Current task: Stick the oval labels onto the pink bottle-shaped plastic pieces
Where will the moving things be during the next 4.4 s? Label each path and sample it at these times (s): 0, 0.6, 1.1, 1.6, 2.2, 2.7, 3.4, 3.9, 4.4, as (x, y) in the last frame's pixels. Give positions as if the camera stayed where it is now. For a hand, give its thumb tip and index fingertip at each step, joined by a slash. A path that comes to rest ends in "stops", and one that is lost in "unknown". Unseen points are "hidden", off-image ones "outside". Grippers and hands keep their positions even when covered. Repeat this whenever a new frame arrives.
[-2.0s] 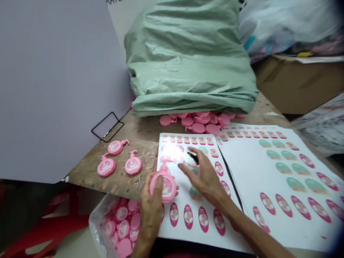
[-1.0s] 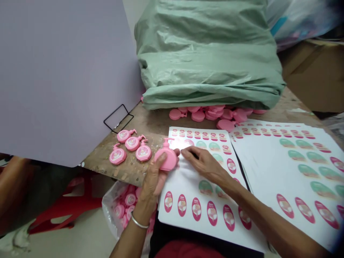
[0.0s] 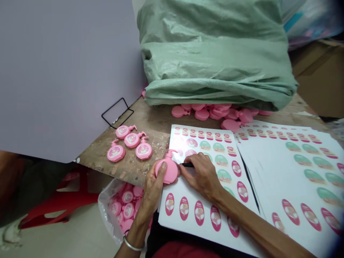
pink bottle-shaped piece: (167, 170) (169, 166) (172, 167) (173, 167) (173, 167) (161, 165) (156, 140) stops
pink bottle-shaped piece: hidden hidden hidden hidden hidden (239, 121) (234, 121) (204, 180) (183, 162)
black tweezers: (187, 165) (201, 164) (194, 165) (194, 166) (194, 165) (210, 137) (213, 152) (215, 166) (205, 152)
pink oval label: (178, 166) (179, 167) (174, 170) (174, 169) (173, 168) (162, 167) (156, 140) stops
left hand: (166, 164)/(168, 158) (160, 160)/(168, 154) (159, 160)/(170, 155) (159, 160)/(173, 156) (160, 159)/(174, 156) (158, 157)/(161, 160) (163, 150)/(163, 147) (197, 168)/(200, 169) (188, 154)/(184, 152)
right hand: (182, 164)/(186, 165) (190, 163)/(185, 161) (183, 165)/(180, 161) (183, 166)/(180, 160) (182, 165)/(180, 160) (200, 142)/(208, 130) (239, 128)/(241, 121) (218, 167)/(210, 164) (203, 151)/(203, 153)

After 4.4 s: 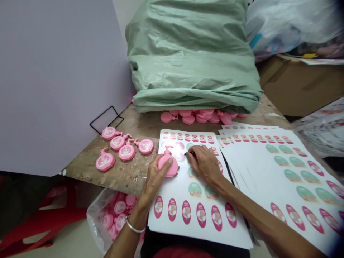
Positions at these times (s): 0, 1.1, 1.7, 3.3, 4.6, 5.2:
pink bottle-shaped piece: (168, 165) (170, 165) (172, 168) (172, 168) hidden (150, 160)
black tweezers: (190, 154) (191, 156) (196, 162) (192, 165) (189, 164) (196, 128)
pink oval label: (180, 157) (181, 158) (176, 165) (172, 168) hidden (151, 161)
left hand: (173, 157)/(171, 155) (176, 159)/(173, 155) (160, 151)/(173, 152) (158, 152)/(174, 152) unknown
right hand: (188, 153)/(189, 155) (185, 156)/(190, 157) (186, 163)/(181, 156) (182, 165)/(178, 160) (183, 164)/(183, 154) (189, 130)/(194, 123)

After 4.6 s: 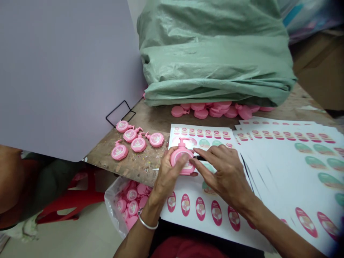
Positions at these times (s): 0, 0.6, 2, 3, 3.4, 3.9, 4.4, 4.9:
pink bottle-shaped piece: hidden (160, 153) (154, 140) stops
pink bottle-shaped piece: hidden hidden (167, 160) (169, 160) (169, 160) (171, 165) (176, 165) (176, 164)
black tweezers: (201, 158) (210, 122) (188, 147) (189, 149) (187, 142) (202, 150) (197, 158) (196, 158)
pink oval label: hidden (161, 154) (154, 140) stops
pink oval label: hidden (177, 150) hidden hidden (177, 148) (181, 155) (177, 165) (176, 165)
right hand: (195, 158)/(194, 148) (201, 124)/(208, 117) (188, 146)/(187, 147) (184, 150)/(187, 151) (179, 142)/(187, 145) (189, 151)/(185, 147) (185, 161)/(182, 155) (184, 159)/(181, 155)

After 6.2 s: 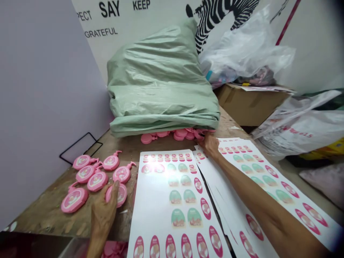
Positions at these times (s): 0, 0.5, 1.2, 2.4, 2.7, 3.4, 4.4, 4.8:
pink bottle-shaped piece: (117, 194) (104, 200) stops
pink bottle-shaped piece: (200, 136) (156, 198) (148, 178) (147, 179) (147, 186) (147, 186) (151, 193) (108, 185)
black tweezers: hidden hidden (170, 165) (174, 168) (167, 179) (164, 180) (158, 172) (160, 170)
pink oval label: (118, 195) (106, 198) stops
pink oval label: (159, 168) (159, 168) (159, 168) (157, 169) (150, 185) (148, 186) (151, 194) (109, 184)
left hand: (118, 184)/(117, 186) (156, 192)/(160, 184) (150, 169)/(153, 168) (138, 168)/(149, 168) (134, 173)/(149, 169) (132, 173)/(147, 167) (147, 192)/(145, 181) (110, 176)/(107, 177)
right hand: (197, 138)/(203, 133) (166, 191)/(167, 199) (168, 165)/(169, 167) (164, 167)/(163, 166) (156, 181)/(154, 178) (154, 182)/(153, 178) (144, 186)/(153, 163) (181, 136)/(188, 134)

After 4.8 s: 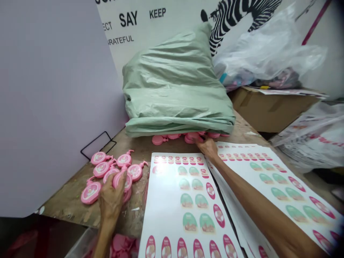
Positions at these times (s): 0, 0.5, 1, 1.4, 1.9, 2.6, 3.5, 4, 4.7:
pink bottle-shaped piece: (196, 138) (191, 147) (145, 189) (150, 181) (152, 180) (144, 182) (167, 195) stops
black tweezers: (173, 171) (176, 169) (177, 167) (168, 166) (167, 168) (178, 159) (186, 187) stops
pink oval label: (123, 181) (121, 174) stops
pink oval label: (158, 170) (158, 170) (158, 170) hidden hidden (163, 161) (168, 193) stops
left hand: (125, 173)/(121, 173) (141, 173)/(141, 170) (148, 180)/(147, 175) (151, 172)/(151, 169) (152, 173)/(152, 169) (145, 175)/(142, 167) (159, 181)/(169, 178) (158, 182)/(167, 180) (156, 181)/(168, 177)
right hand: (193, 139)/(201, 137) (184, 151)/(195, 144) (174, 166)/(175, 167) (167, 166)/(168, 168) (164, 168)/(167, 169) (169, 158)/(169, 162) (174, 188)/(170, 183) stops

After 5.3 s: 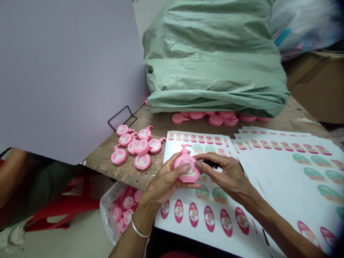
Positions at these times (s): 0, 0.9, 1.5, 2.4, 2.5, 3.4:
pink bottle-shaped piece: (187, 168) (127, 147) (122, 146) stops
pink bottle-shaped piece: (178, 118) (178, 118) (174, 118) (168, 162) (170, 162) (172, 166)
black tweezers: (210, 163) (203, 135) (221, 153) (257, 187) (255, 185) (258, 188)
pink oval label: (187, 168) (127, 147) (122, 145) stops
left hand: (191, 165)/(192, 153) (127, 140)/(128, 141) (151, 162)/(152, 158) (177, 157)/(172, 155) (180, 159)/(175, 155) (181, 164)/(175, 156)
right hand: (194, 163)/(192, 159) (196, 136)/(199, 135) (171, 118)/(173, 116) (244, 182)/(248, 174) (242, 182)/(244, 174) (248, 185)/(245, 185)

